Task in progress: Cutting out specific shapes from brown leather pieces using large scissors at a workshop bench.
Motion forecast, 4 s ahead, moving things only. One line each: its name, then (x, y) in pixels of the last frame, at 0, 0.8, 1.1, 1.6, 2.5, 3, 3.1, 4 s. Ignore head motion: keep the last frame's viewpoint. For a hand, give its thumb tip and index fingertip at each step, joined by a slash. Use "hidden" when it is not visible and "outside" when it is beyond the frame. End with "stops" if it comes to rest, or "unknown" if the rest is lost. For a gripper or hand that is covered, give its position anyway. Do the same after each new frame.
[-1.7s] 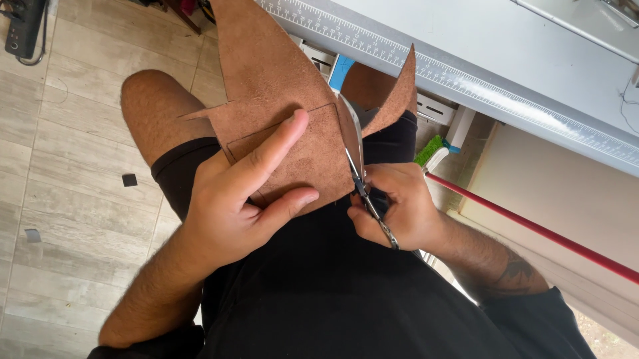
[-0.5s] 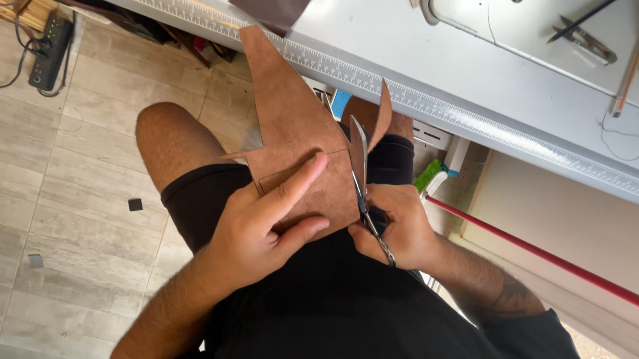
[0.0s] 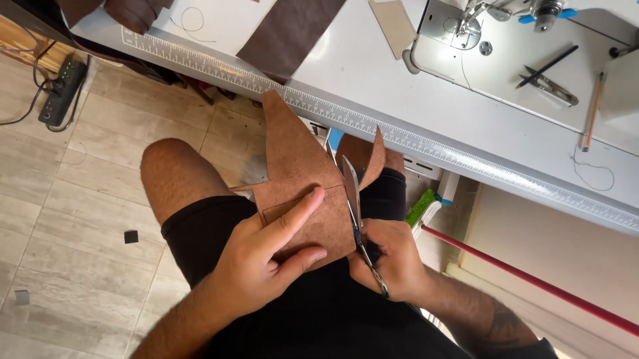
large metal scissors: (358, 235) (358, 229) (359, 228) (367, 204) (360, 232) (362, 235) (361, 235) (356, 235)
rectangular brown leather piece: (308, 219) (312, 224) (313, 224) (328, 189) (304, 183) (300, 189) (299, 190) (293, 194)
left hand: (325, 246)/(316, 192) (324, 253)/(323, 197) (327, 253)/(323, 194) (305, 217)/(256, 150) (309, 194)/(285, 136) (301, 201)/(275, 144) (301, 201)/(276, 146) (296, 207)/(264, 146)
right hand: (356, 248)/(365, 256) (365, 245)/(368, 248) (360, 247)/(368, 251) (341, 232)/(350, 235) (358, 259)/(343, 244) (358, 261)/(349, 245) (358, 260)/(348, 245) (362, 264)/(356, 258)

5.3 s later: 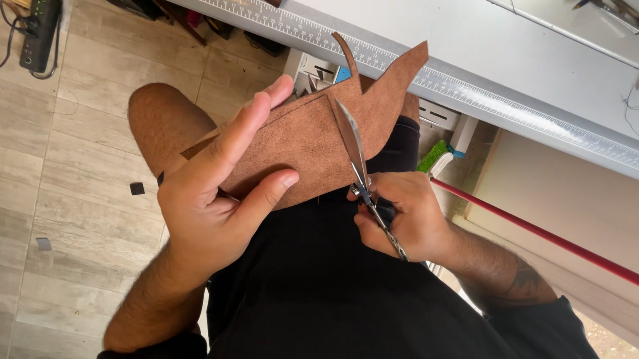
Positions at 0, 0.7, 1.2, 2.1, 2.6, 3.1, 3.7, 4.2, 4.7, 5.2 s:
large metal scissors: (363, 189) (363, 196) (365, 191) (363, 189) (364, 187) (362, 187) (359, 137) (377, 183) (406, 174) (395, 181)
rectangular brown leather piece: (292, 152) (293, 158) (298, 162) (304, 170) (307, 172) (310, 176) (341, 171) (320, 152) (322, 97) (323, 34)
left hand: (299, 166)/(262, 95) (303, 173)/(263, 100) (309, 174)/(275, 106) (312, 181)/(285, 113) (314, 182)/(293, 114) (315, 187)/(297, 117) (325, 189)/(313, 167) (301, 161)/(319, 131) unknown
right hand: (359, 213)/(353, 201) (358, 218)/(353, 206) (359, 205)/(364, 205) (356, 208)/(372, 204) (361, 201)/(374, 206) (353, 198)/(369, 204) (343, 204)/(357, 210) (352, 214)/(358, 206) (378, 199)/(375, 184) (371, 200)/(370, 185)

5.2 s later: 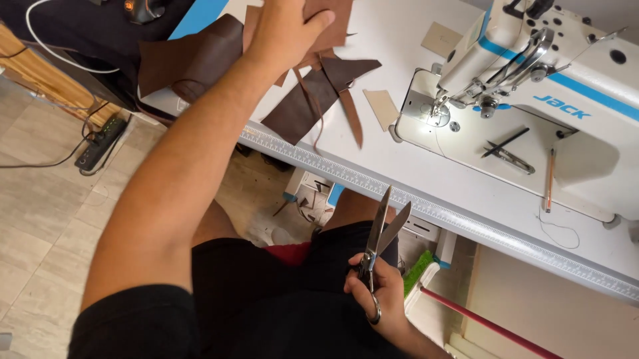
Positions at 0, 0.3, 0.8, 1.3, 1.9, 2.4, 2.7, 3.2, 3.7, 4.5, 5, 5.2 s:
large metal scissors: (369, 259) (391, 244) (386, 212) (367, 215) (340, 248) (340, 248) (340, 248) (338, 248) (337, 249) (341, 255) stops
rectangular brown leather piece: (320, 159) (322, 140) (321, 208) (306, 204) (288, 193) (287, 196) (288, 196) (286, 198) (284, 198) (283, 201) stops
right hand: (351, 273)/(350, 262) (369, 262)/(367, 245) (342, 234)/(357, 219) (330, 244)/(348, 233) (331, 270)/(328, 254) (332, 267)/(330, 252) (330, 269)/(329, 252) (329, 270)/(328, 253) (328, 270)/(327, 254) (340, 273)/(335, 266) stops

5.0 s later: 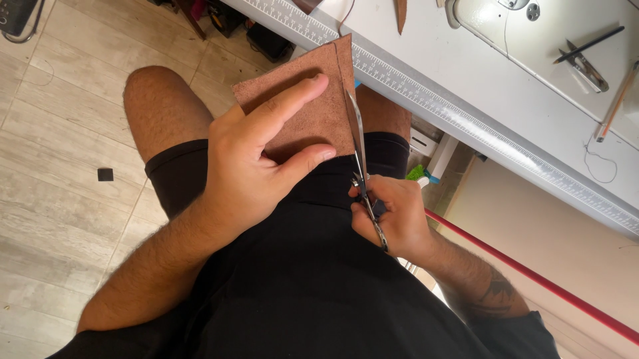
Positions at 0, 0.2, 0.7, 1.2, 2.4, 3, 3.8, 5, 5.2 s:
rectangular brown leather piece: (303, 110) (301, 111) (316, 128) (316, 128) (320, 143) (327, 159) (328, 156) (334, 175) (333, 175)
left hand: (337, 140)/(318, 83) (335, 134)/(316, 87) (341, 144)/(330, 106) (341, 144)/(328, 106) (343, 156)/(337, 119) (349, 171)/(344, 132) (354, 155)/(347, 122) (354, 146)/(347, 127) (351, 147)/(345, 129)
right hand: (359, 204)/(355, 198) (355, 203)/(351, 197) (356, 205)/(351, 191) (359, 204)/(353, 198) (358, 200)/(358, 198) (361, 197)/(380, 201) (357, 199)/(370, 203) (363, 201)/(375, 206) (362, 201)/(378, 208)

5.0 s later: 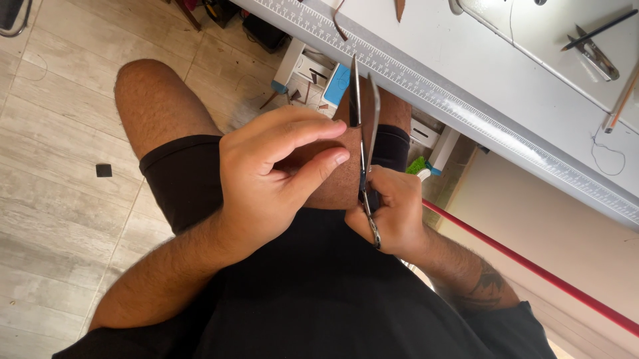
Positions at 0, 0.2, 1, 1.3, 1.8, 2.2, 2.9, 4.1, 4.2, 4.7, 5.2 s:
large metal scissors: (363, 184) (361, 182) (394, 171) (377, 171) (362, 162) (357, 161) (354, 160) (403, 184) (410, 167) (370, 155) (406, 166)
rectangular brown leather piece: (329, 175) (329, 175) (325, 167) (306, 103) outside outside hidden outside outside outside hidden
irregular brown leather piece with pointed tails: (399, 9) (399, 9) (399, 9) (399, 9) (399, 9) (399, 9) hidden (271, 124) (272, 130) (307, 161) (295, 190)
left hand: (349, 144)/(341, 125) (347, 145)/(340, 126) (324, 140)/(326, 104) (296, 78)/(300, 81) outside outside outside (213, 118)/(232, 89) (230, 136)/(232, 107) (259, 167)/(255, 161) (278, 186)/(269, 155)
right hand: (361, 199)/(374, 204) (361, 199)/(377, 207) (352, 196)/(362, 175) (347, 189)/(352, 174) (342, 179)/(344, 169) (340, 180)/(342, 169) (337, 180)/(340, 169) (364, 242)/(354, 167) (355, 214)/(360, 154) (326, 205)/(328, 171) (345, 214)/(354, 176)

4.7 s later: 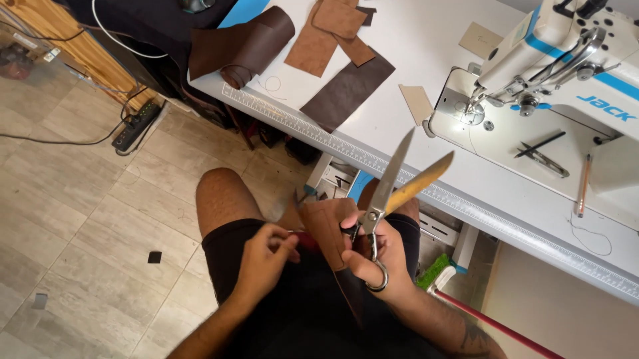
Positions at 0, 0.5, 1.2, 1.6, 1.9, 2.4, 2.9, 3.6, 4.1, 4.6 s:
large metal scissors: (371, 218) (395, 225) (457, 265) (399, 309) (389, 289) (384, 285) (384, 286) (383, 290) (381, 293) (380, 297)
irregular brown leather piece with pointed tails: (332, 234) (322, 256) (338, 250) (319, 238) (332, 233) (335, 239) (335, 241) (332, 242) (330, 242) (327, 242)
left hand: (296, 238)/(294, 236) (312, 238)/(308, 218) (339, 246)/(354, 225) (322, 235)/(331, 197) (337, 238)/(345, 196) (341, 242)/(349, 202) (341, 242)/(352, 205) (338, 244)/(347, 205) (337, 245)/(347, 205) (332, 245)/(342, 204)
right hand: (344, 253)/(345, 229) (357, 259)/(362, 232) (402, 272)/(419, 248) (388, 332)/(382, 315) (381, 310)/(376, 296) (380, 305)/(377, 292) (380, 307)/(378, 293) (382, 308)/(378, 297) (383, 311)/(378, 304) (382, 312)/(378, 306)

